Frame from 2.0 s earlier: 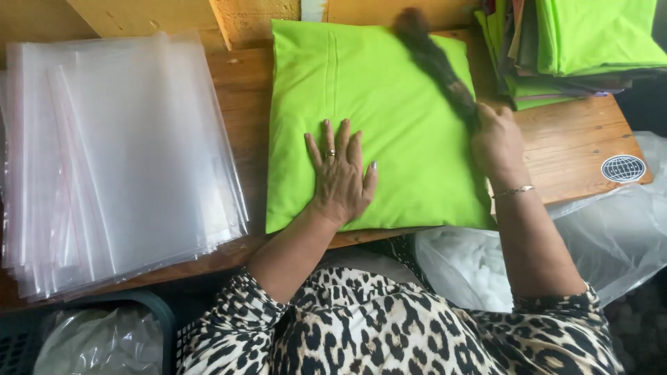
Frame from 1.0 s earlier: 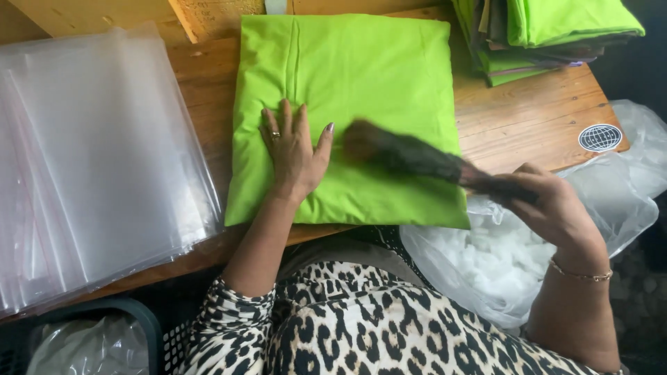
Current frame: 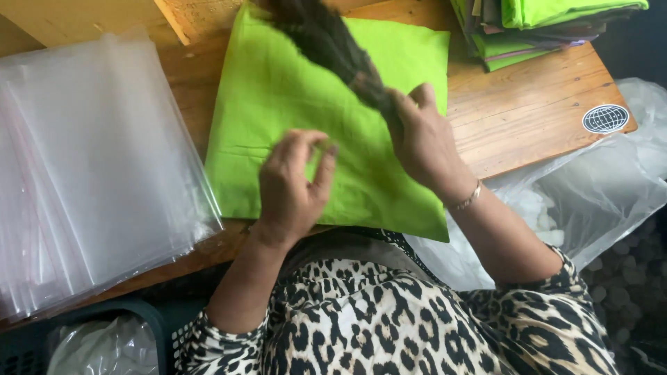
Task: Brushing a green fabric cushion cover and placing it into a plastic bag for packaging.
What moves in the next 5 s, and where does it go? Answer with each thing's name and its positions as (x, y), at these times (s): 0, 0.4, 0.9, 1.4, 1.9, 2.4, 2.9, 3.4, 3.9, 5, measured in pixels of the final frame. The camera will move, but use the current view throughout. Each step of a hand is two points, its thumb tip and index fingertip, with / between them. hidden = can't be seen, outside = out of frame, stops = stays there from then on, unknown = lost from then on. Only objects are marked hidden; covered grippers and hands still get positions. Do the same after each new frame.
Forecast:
lime green cushion: (331, 125) (342, 113) (337, 120) (344, 134) (344, 134) (343, 130) (347, 127) (341, 130) stops
dark feather duster: (349, 65) (413, 84) (355, 110) (320, 117) (417, 51) (453, 90) (351, 146) (476, 105) (396, 97) (440, 56)
left hand: (333, 148)/(328, 139) (341, 135)/(305, 104) (348, 157)/(301, 135) (320, 144)/(304, 138) (335, 136)/(310, 105) (336, 135)/(309, 106) (335, 140)/(309, 119) (337, 136)/(309, 106) stops
right hand: (386, 110)/(383, 98) (454, 134)/(445, 114) (414, 156)/(395, 125) (390, 167)/(364, 135) (447, 113)/(441, 85) (464, 136)/(468, 130) (403, 215)/(390, 179) (483, 158)/(488, 134) (434, 147)/(430, 124) (446, 101)/(447, 79)

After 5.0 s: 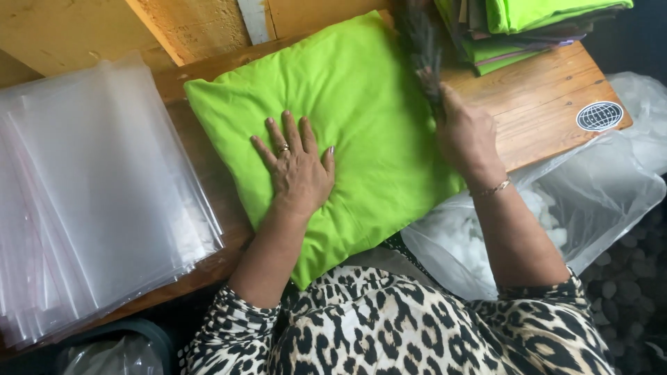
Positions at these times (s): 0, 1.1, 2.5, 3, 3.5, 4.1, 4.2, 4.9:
dark feather duster: (427, 65) (434, 105) (302, 138) (407, 45) (349, 68) (280, 140) (302, 81) (386, 71)
left hand: (330, 148)/(302, 119) (325, 148)/(297, 80) (365, 172)/(332, 145) (351, 188)/(327, 135) (347, 202)/(335, 143) (352, 196)/(330, 163) (350, 197)/(332, 141) (349, 185)/(331, 138)
right hand: (436, 108)/(436, 86) (444, 165)/(452, 154) (366, 165)/(347, 147) (429, 90)/(429, 66) (397, 88)/(388, 72) (333, 133)/(321, 125) (350, 86)/(344, 80) (427, 118)/(432, 111)

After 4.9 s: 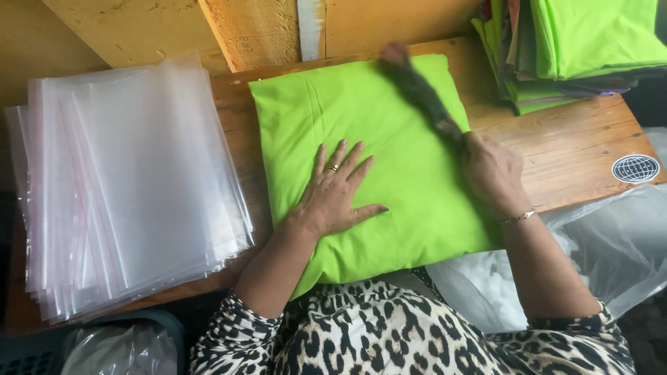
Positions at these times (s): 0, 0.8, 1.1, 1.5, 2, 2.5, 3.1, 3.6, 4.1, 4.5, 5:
dark feather duster: (429, 102) (436, 104) (347, 186) (423, 122) (425, 140) (389, 161) (407, 184) (430, 199) (439, 127) (388, 147) (463, 111)
left hand: (389, 207)/(372, 159) (369, 185)/(352, 140) (355, 184)/(318, 123) (359, 183)/(328, 124) (345, 169)/(327, 125) (275, 131)/(333, 113) (281, 136)/(321, 122) (307, 139)/(330, 128) (358, 171)/(341, 140) stops
right hand: (464, 152)/(469, 146) (457, 156)/(454, 132) (379, 252)/(364, 211) (448, 178)/(443, 152) (469, 197)/(457, 171) (442, 199)/(434, 184) (461, 217)/(454, 197) (497, 236)/(482, 212) (479, 175)/(470, 147) (437, 197)/(424, 178) (486, 162)/(485, 139)

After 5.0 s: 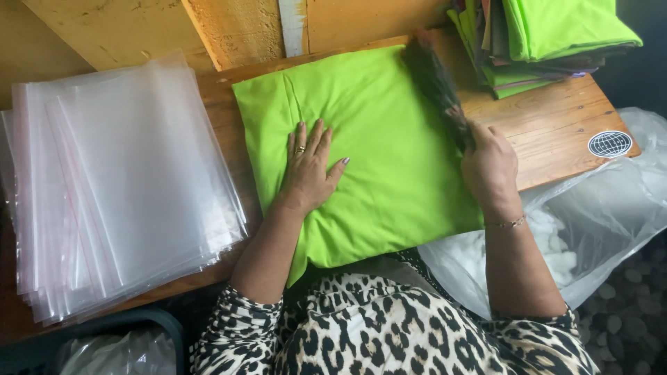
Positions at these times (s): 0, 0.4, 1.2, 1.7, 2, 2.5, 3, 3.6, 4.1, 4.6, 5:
lime green cushion: (361, 158) (360, 154) (355, 157) (359, 154) (356, 159) (359, 155) (358, 158) (361, 155) (355, 146) (347, 148) (353, 160)
dark feather duster: (444, 96) (371, 133) (414, 103) (329, 158) (419, 89) (359, 142) (468, 97) (479, 118) stops
left hand: (348, 161)/(330, 131) (347, 161)/(329, 131) (347, 162)/(329, 132) (348, 163)/(328, 136) (348, 160)/(330, 131) (349, 165)/(328, 150) (350, 163)/(330, 132) (334, 140)/(331, 141) (372, 151)/(364, 122) (362, 189)/(325, 159) (397, 198)/(353, 159)
right hand: (469, 143)/(466, 122) (417, 169)/(405, 150) (452, 147)/(447, 129) (381, 180)/(360, 166) (455, 124)/(447, 111) (410, 180)/(396, 160) (454, 127)/(477, 107) (442, 131)/(448, 111) (376, 143)/(388, 108) (414, 161)/(440, 126) (481, 130)/(500, 112)

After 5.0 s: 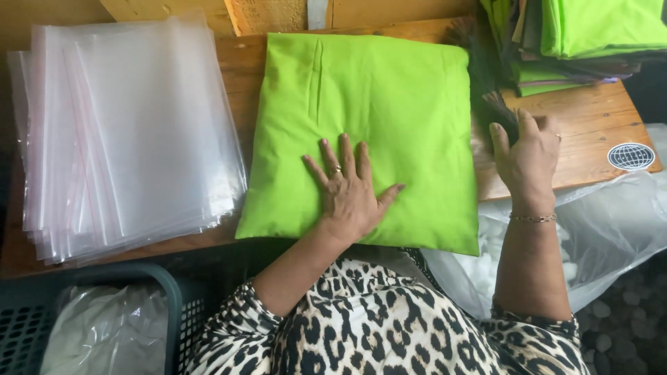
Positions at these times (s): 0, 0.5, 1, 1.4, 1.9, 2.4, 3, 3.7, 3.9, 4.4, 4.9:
lime green cushion: (363, 142) (376, 145) (388, 146) (382, 143) (386, 142) (377, 152) (382, 151) (381, 148) (379, 149) stops
dark feather duster: (492, 96) (492, 96) (492, 96) (501, 100) (364, 162) (466, 75) (484, 87) (513, 103) (505, 105) stops
left hand: (402, 185)/(362, 141) (400, 206)/(383, 162) (381, 155)/(366, 143) (382, 182)/(363, 132) (375, 166)/(325, 109) (376, 169)/(345, 128) (376, 170)/(346, 132) (375, 167)/(346, 125) (374, 166)/(345, 123) (373, 190)/(360, 151) (387, 193)/(376, 159)
right hand: (497, 126)/(520, 110) (451, 142)/(459, 132) (550, 165)/(541, 162) (522, 150)/(528, 150) (419, 197)/(421, 190) (492, 127)/(504, 135) (509, 132)/(516, 143) (533, 144)/(538, 154) (503, 137)/(542, 118) (403, 170)/(430, 136) (409, 171)/(440, 136)

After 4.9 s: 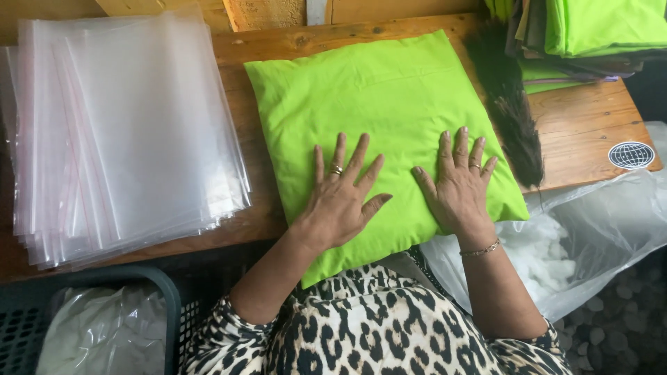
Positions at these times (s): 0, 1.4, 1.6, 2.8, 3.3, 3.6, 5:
clear plastic bag: (162, 125) (162, 125) (162, 125) (160, 126) (140, 123) (142, 115) (292, 91)
left hand: (392, 192)/(380, 158) (291, 166)/(277, 177) (323, 185)/(290, 154) (141, 174)/(133, 163) (157, 132)/(133, 137) (202, 131)/(158, 89) (343, 184)/(308, 159)
right hand: (413, 169)/(444, 134) (415, 170)/(441, 145) (415, 176)/(436, 167) (330, 161)/(325, 122) (308, 173)/(293, 139) (270, 166)/(263, 135) (370, 82)/(371, 60)

